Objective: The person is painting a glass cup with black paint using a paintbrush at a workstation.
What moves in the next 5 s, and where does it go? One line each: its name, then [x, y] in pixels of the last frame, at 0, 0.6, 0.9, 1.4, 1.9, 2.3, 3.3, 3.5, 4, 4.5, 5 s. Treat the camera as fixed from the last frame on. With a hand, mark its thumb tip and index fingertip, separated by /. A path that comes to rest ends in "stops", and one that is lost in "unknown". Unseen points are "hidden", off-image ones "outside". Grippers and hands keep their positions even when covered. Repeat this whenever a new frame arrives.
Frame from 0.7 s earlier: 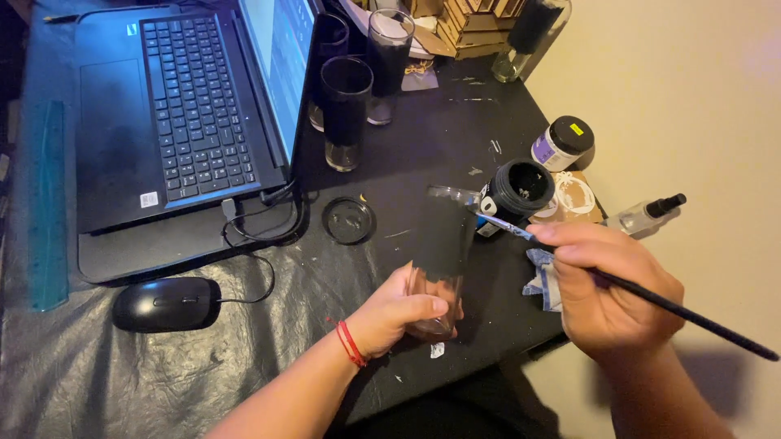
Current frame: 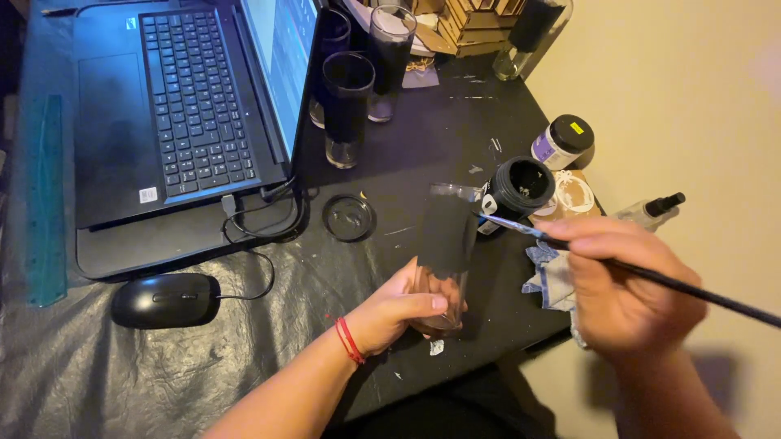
long black-handled paintbrush: [628, 267] [622, 299] [589, 304] [576, 299] [565, 320] [619, 310] [609, 313] [630, 298] [611, 327] [584, 335] [630, 291]
left hand: [447, 305]/[454, 303] [438, 301]/[436, 278] [440, 303]/[442, 279] [442, 304]/[437, 279] [442, 305]/[438, 281] [436, 309]/[446, 307] [447, 307]/[446, 283] [456, 311]/[451, 278] [458, 314]/[446, 280] [457, 313]/[436, 283] [456, 315]/[441, 284]
right hand: [574, 248]/[573, 248] [568, 271]/[569, 274] [528, 278]/[526, 282] [521, 273]/[517, 274] [508, 298]/[505, 296] [555, 285]/[553, 289] [556, 299]/[556, 296] [559, 267]/[559, 264] [532, 293]/[526, 295] [529, 316]/[521, 319] [556, 270]/[552, 270]

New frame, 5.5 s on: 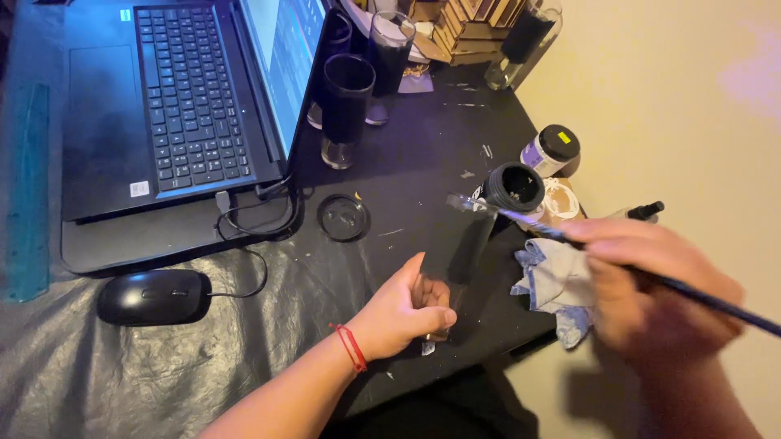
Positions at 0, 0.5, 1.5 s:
long black-handled paintbrush: [635, 270] [572, 156] [672, 148]
right hand: [595, 241]/[589, 247] [551, 172]/[543, 181] [645, 145]/[642, 146]

